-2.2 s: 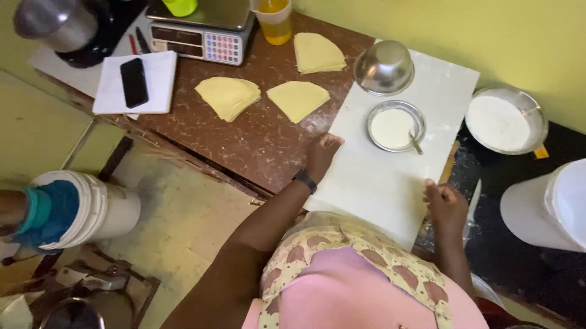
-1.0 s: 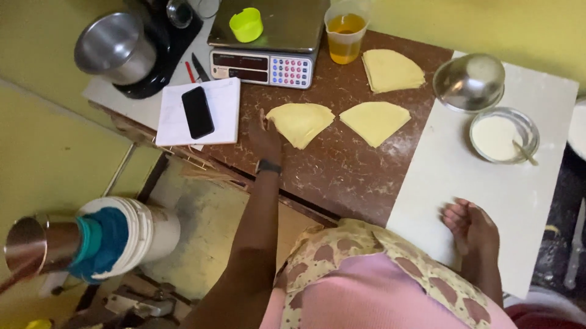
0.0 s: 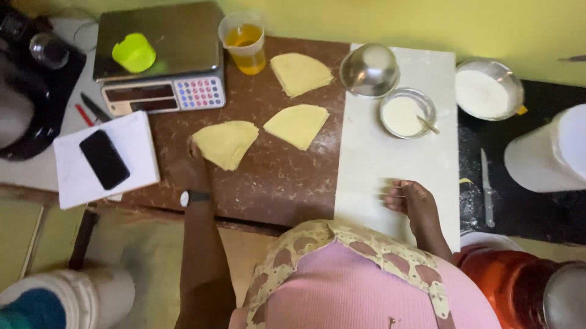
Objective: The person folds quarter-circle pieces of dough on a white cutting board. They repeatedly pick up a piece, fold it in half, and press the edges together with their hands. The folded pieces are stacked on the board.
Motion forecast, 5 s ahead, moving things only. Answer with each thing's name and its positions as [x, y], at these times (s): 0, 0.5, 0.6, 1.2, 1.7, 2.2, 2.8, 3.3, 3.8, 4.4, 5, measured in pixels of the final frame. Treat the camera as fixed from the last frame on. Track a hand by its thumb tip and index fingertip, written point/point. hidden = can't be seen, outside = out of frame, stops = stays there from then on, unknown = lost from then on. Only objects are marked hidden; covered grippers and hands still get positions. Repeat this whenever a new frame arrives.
single quarter-circle dough piece: hidden hidden hidden [346, 174] [369, 162] [374, 147] [374, 156] [377, 153] [378, 155] [377, 161] [375, 162]
left hand: [191, 138]/[179, 142] [195, 136]/[192, 143] [197, 140]/[193, 140] [336, 162]/[340, 145] [349, 154]/[346, 154] [348, 147]/[341, 140] [360, 151]/[355, 142] [364, 151]/[365, 147] [363, 149]/[366, 145] [363, 153]/[366, 149] [362, 153]/[366, 147]
right hand: [404, 185]/[395, 183] [384, 174]/[375, 177] [376, 170]/[368, 173] [339, 165]/[339, 166] [387, 159]/[387, 160] [349, 171]/[359, 152] [367, 173]/[369, 180] [372, 170]/[373, 183] [372, 172]/[374, 185] [401, 149]/[404, 147] [403, 131]/[415, 132]

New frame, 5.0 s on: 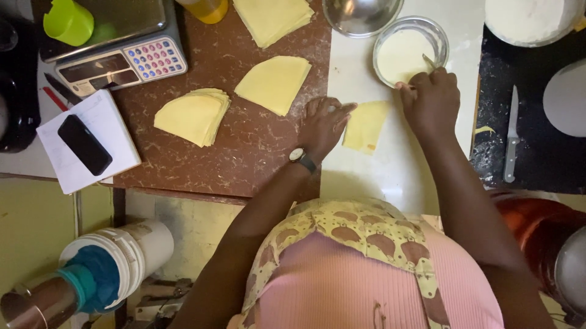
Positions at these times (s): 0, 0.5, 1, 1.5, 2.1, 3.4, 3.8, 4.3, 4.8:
left hand: [349, 116]/[354, 108] [352, 115]/[350, 109] [352, 116]/[350, 111] [352, 116]/[350, 112] [353, 116]/[350, 113] [349, 107]/[355, 100] stops
right hand: [400, 85]/[415, 83] [376, 124]/[364, 111] [386, 121]/[379, 108] [393, 88]/[413, 90] [370, 124]/[362, 106] [382, 118]/[387, 115] [378, 131]/[372, 122] [374, 134]/[367, 129] [375, 142]/[366, 139]

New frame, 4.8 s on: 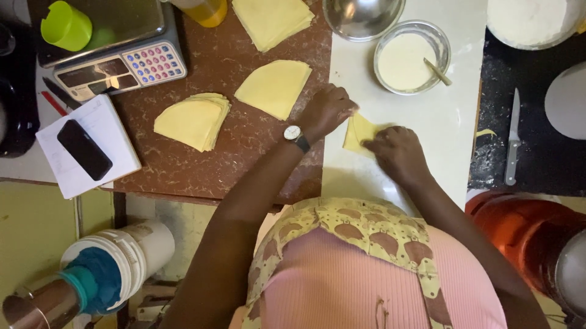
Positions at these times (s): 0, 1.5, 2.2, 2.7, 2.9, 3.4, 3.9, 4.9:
stack of quarter-circle dough sheets: [274, 87] [274, 87] [280, 101] [273, 123] stops
stack of quarter-circle dough sheets: [271, 21] [271, 21] [271, 21] [271, 21] [278, 11] [278, 11] [264, 31] [225, 55]
single quarter-circle dough piece: [360, 133] [324, 59] stops
left hand: [352, 109]/[352, 107] [299, 43]/[295, 25] [283, 92]/[276, 75] [258, 16]/[249, 23] outside/[240, 5] [259, 1]/[242, 2] [252, 27]/[234, 30] [220, 107]/[208, 106]
right hand: [374, 147]/[365, 145] [372, 115]/[365, 113] [377, 119]/[372, 119] [376, 115]/[369, 116] [376, 112]/[369, 115] [376, 110]/[368, 112] [372, 111]/[366, 113] [370, 118]/[363, 119]

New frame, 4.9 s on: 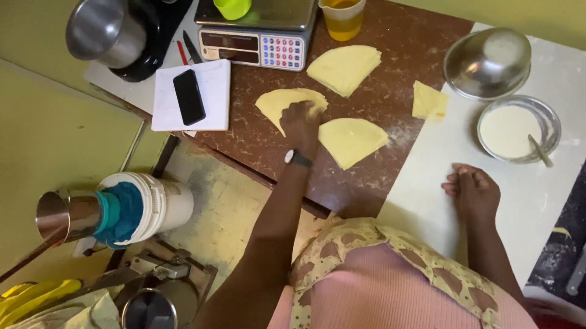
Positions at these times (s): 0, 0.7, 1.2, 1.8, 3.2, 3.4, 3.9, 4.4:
stack of quarter-circle dough sheets: [282, 106] [282, 106] [282, 106] [282, 106] [282, 106] [282, 106] [304, 121] [330, 126]
stack of quarter-circle dough sheets: [351, 140] [351, 140] [358, 141] [360, 142] [349, 69] [343, 70] stops
left hand: [321, 108]/[312, 104] [307, 106]/[308, 106] [358, 130]/[347, 114] [369, 132]/[369, 119] [326, 62]/[334, 44] [313, 87]/[306, 84] [311, 114]/[298, 105] [340, 110]/[346, 103]

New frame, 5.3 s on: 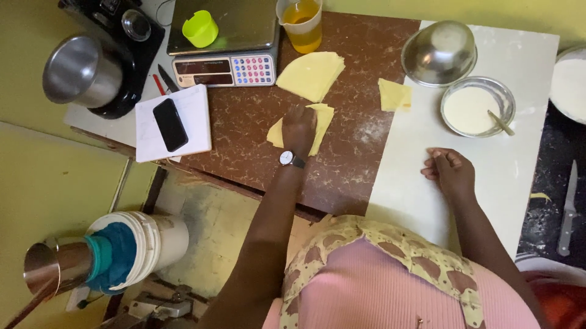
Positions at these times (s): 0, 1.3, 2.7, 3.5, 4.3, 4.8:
single quarter-circle dough piece: hidden [284, 141] [419, 155] [416, 160] [410, 167] [409, 167]
left hand: [311, 108]/[309, 117] [262, 153]/[260, 150] [387, 158]/[391, 146] [404, 153]/[404, 147] stops
right hand: [437, 153]/[428, 152] [435, 153]/[427, 154] [388, 177]/[399, 157] [409, 172]/[411, 168] [433, 147]/[434, 144] [428, 161]/[421, 146]

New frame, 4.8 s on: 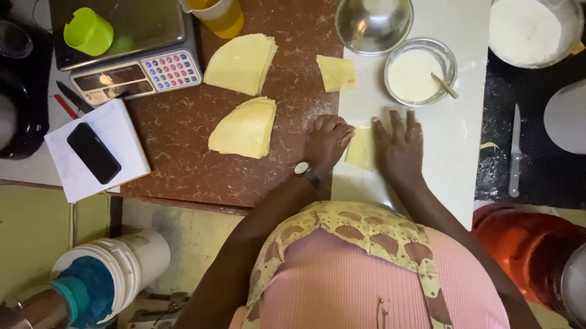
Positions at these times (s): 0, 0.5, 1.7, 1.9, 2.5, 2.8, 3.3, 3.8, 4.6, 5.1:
single quarter-circle dough piece: [363, 147] [370, 145] [367, 143] [363, 144] [366, 146] [361, 149] [361, 151] [364, 152] [340, 74] [340, 74]
left hand: [355, 130]/[352, 128] [356, 131]/[350, 130] [355, 130]/[351, 129] [357, 130]/[350, 127] [354, 120]/[350, 118] [356, 125]/[360, 117] [355, 126]/[356, 122] [354, 129]/[355, 123] [287, 63]/[286, 54] [279, 113]/[262, 110]
right hand: [380, 138]/[370, 123] [417, 130]/[409, 121] [380, 138]/[397, 123] [365, 141]/[377, 120] [392, 126]/[395, 125] [380, 142]/[385, 131] [372, 157]/[371, 149] [371, 176]/[378, 167] [402, 157]/[401, 148] [401, 156]/[401, 146]

